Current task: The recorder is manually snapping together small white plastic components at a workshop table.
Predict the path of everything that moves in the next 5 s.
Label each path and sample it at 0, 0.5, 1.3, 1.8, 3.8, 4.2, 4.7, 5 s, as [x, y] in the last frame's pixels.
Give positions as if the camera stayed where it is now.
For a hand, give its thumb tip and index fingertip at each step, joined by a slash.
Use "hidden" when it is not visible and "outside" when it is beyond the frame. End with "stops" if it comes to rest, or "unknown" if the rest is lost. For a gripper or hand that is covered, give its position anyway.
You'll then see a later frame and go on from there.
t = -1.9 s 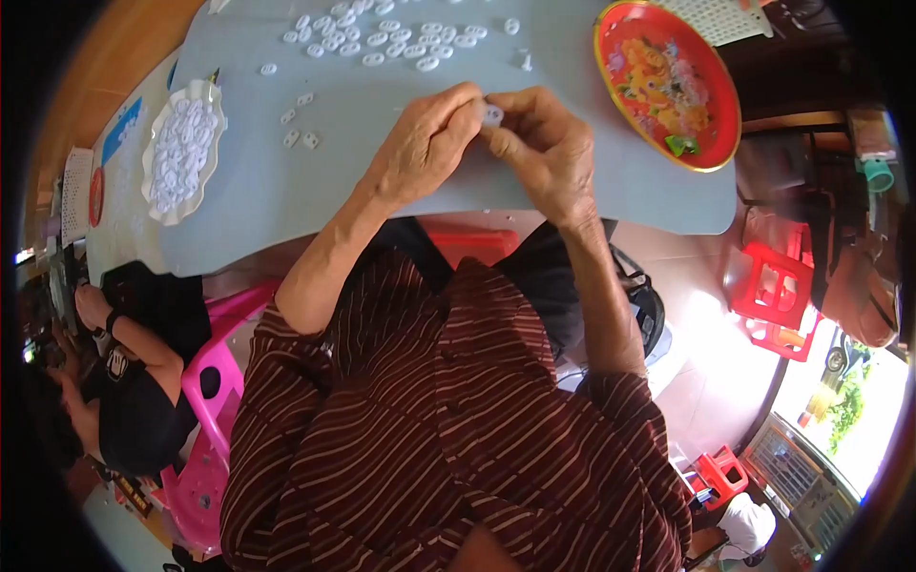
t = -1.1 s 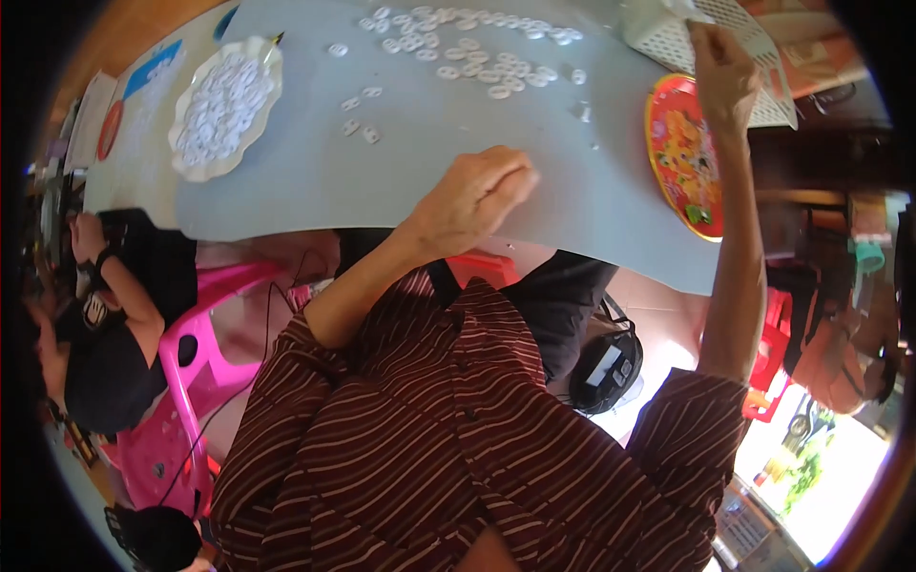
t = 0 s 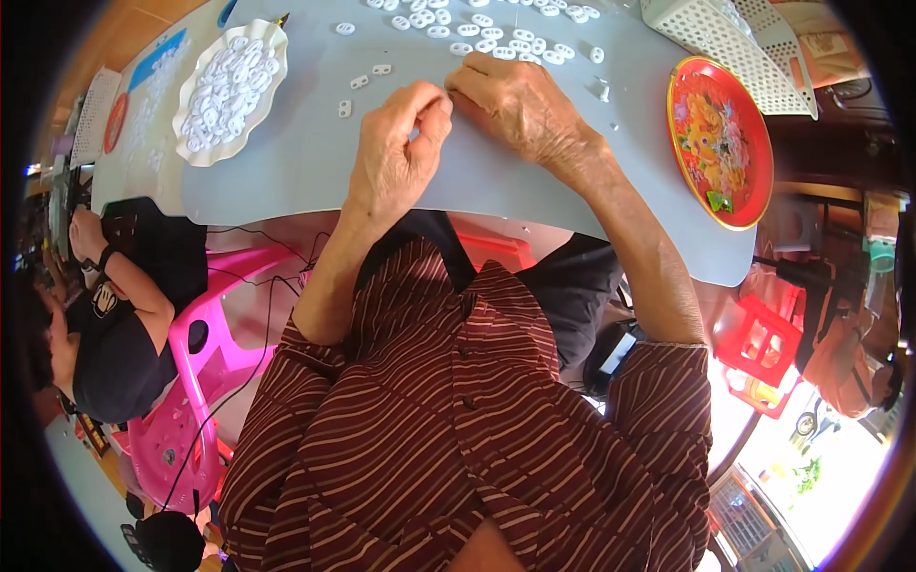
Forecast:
white two-hole plastic insert: [448, 94] [435, 89] [480, 93] [520, 140] [515, 121] [518, 123] stops
left hand: [448, 108]/[443, 110] [429, 102]/[431, 107] [479, 94]/[486, 96] [515, 138]/[519, 144] [508, 127]/[519, 126] [512, 128]/[521, 132] stops
right hand: [472, 102]/[470, 93] [467, 90]/[468, 84] [498, 84]/[493, 88] [721, 104]/[719, 100] [582, 104]/[584, 105] [571, 108]/[578, 104] [541, 117]/[534, 105] [541, 117]/[537, 103]

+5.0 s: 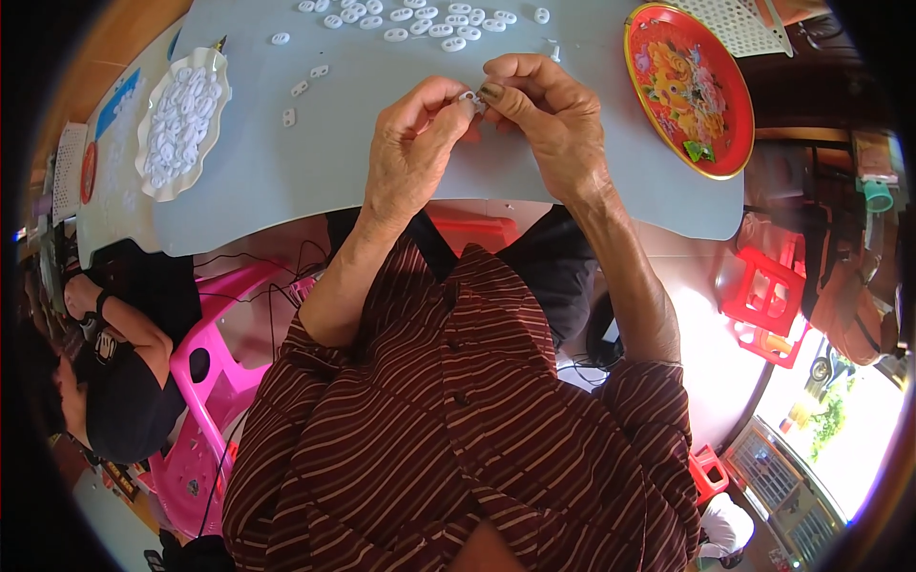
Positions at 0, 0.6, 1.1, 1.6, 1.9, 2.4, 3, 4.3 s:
white two-hole plastic insert: [474, 100] [478, 107] [474, 104] [478, 104] [477, 103] [496, 98] [506, 92] [522, 88]
white oval plastic shell: [542, 16] [542, 16] [542, 16] [542, 16] [542, 16] [542, 16] [542, 15] [515, 85]
left hand: [466, 103]/[474, 106] [478, 108]/[478, 116] [476, 108]/[479, 115] [478, 111]/[478, 116] [476, 110]/[476, 115] [478, 86]/[477, 85] [528, 24]/[526, 18] [516, 87]/[503, 105]
right hand: [492, 89]/[486, 76] [491, 95]/[489, 101] [489, 95]/[486, 104] [487, 87]/[491, 107] [485, 92]/[484, 106] [509, 100]/[506, 101] [510, 102]/[509, 99] [529, 88]/[521, 89]

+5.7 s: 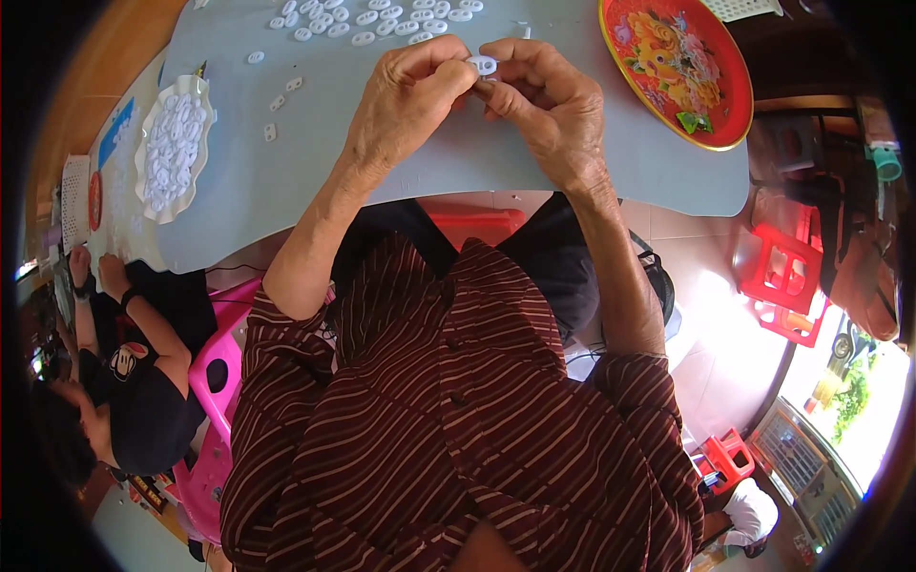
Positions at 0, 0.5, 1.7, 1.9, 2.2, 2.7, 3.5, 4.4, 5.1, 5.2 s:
white oval plastic shell: [482, 64] [487, 64] [490, 64] [487, 66] [489, 74] [489, 84] hidden hidden hidden hidden
white two-hole plastic insert: [293, 84] [293, 84] [293, 84] [293, 84] [293, 84] [293, 84] [293, 84] [336, 75] [414, 79] [417, 83]
left hand: [468, 69]/[455, 90] [472, 58]/[469, 79] [477, 59]/[469, 78] [470, 58]/[462, 80] [469, 65]/[457, 88] [482, 76]/[462, 92] [464, 119]/[454, 156] [379, 124]/[403, 149] [418, 84]/[408, 112] [428, 95]/[413, 112]
right hand: [482, 88]/[485, 55] [490, 81]/[493, 57] [491, 85]/[494, 51] [480, 92]/[485, 56] [478, 98]/[490, 74] [481, 98]/[491, 81] outside [352, 70]/[344, 64] [446, 88]/[427, 77] [454, 92]/[435, 79]

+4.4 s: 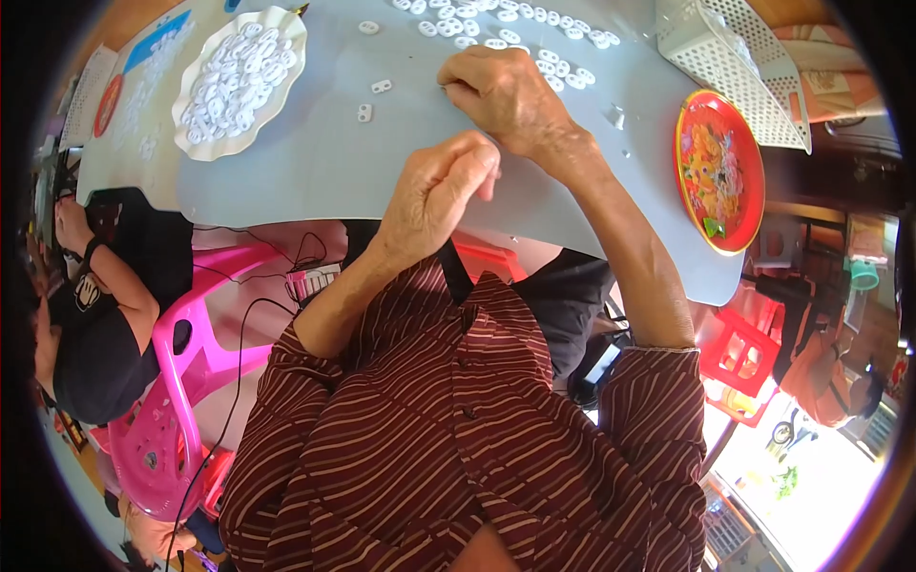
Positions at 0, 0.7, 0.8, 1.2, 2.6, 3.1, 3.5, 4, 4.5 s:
white two-hole plastic insert: [442, 84] [526, 125] [526, 129] [517, 129] [544, 166] [527, 154] [514, 152] stops
bunch of white oval plastic shells: [575, 26] hidden hidden hidden [563, 22] [561, 52] [567, 63] stops
left hand: [487, 153]/[490, 181] [526, 130]/[501, 149] [527, 142]/[507, 151] [511, 136]/[493, 151] [527, 170]/[523, 170] [515, 156]/[510, 163] [502, 153]/[500, 158] stops
right hand: [454, 85]/[448, 77] [544, 142]/[535, 127] [547, 147]/[537, 131] [549, 148]/[537, 133] [577, 41]/[581, 23] [566, 90]/[564, 78] [696, 110]/[695, 104] [684, 105]/[682, 101] [666, 108]/[668, 97]

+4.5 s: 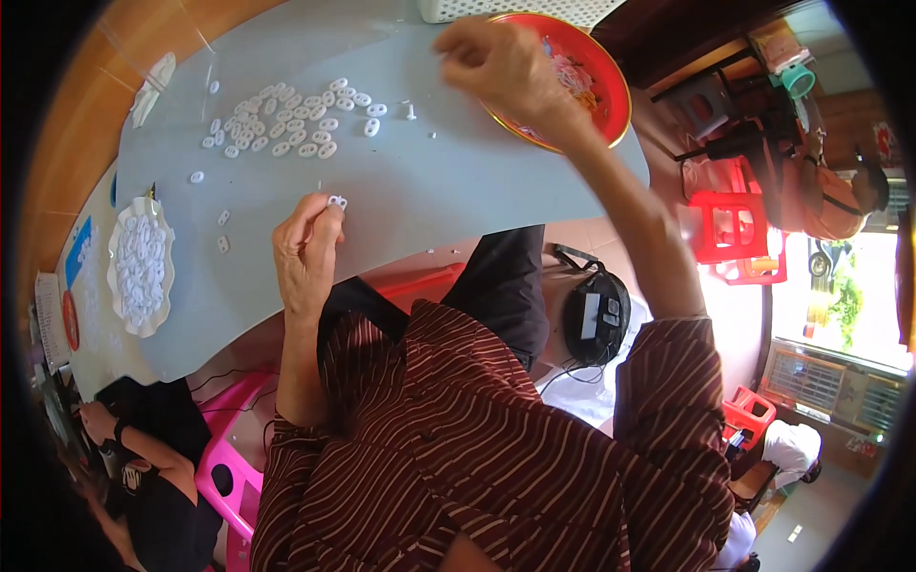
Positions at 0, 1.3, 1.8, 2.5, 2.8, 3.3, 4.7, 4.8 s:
white two-hole plastic insert: [338, 202] [359, 181] [368, 190] [360, 187] [352, 182] [356, 177] [362, 157] [362, 157]
left hand: [332, 208]/[337, 211] [356, 197]/[354, 201] [364, 197]/[359, 212] [359, 197]/[358, 208] [355, 190]/[358, 197] [325, 155]/[325, 136] [341, 167]/[335, 146] [343, 169]/[337, 148]
right hand: [451, 68]/[448, 57] [365, 174]/[358, 154] [364, 180]/[370, 183] [360, 176]/[365, 182] [359, 178]/[362, 179] [364, 173]/[362, 174] [369, 152]/[360, 153] [368, 153]/[359, 153]

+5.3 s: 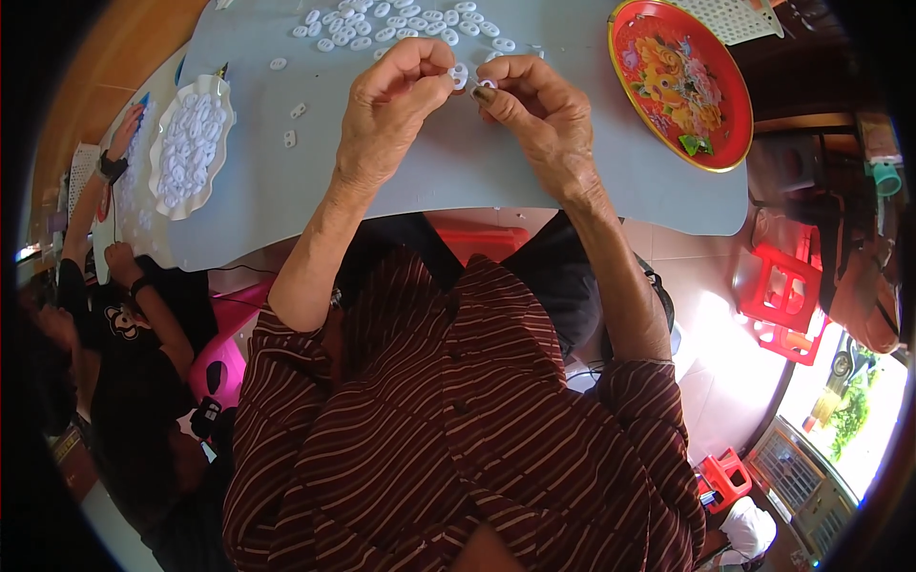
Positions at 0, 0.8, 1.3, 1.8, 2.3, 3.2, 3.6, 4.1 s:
white two-hole plastic insert: [484, 86] [483, 88] [482, 89] [480, 93] [477, 108] stops
white oval plastic shell: [458, 76] [475, 78] [475, 76] [479, 83] [476, 97] stops
left hand: [447, 81]/[450, 64] [460, 83]/[468, 67] [463, 77]/[460, 88] [467, 77]/[456, 88] [458, 92]/[450, 103] [466, 101]/[446, 111] [456, 102]/[442, 100] [459, 106]/[448, 106]
right hand: [483, 95]/[482, 78] [481, 97]/[481, 70] [479, 99]/[480, 69] [475, 104]/[479, 73] [466, 121]/[481, 96] stops

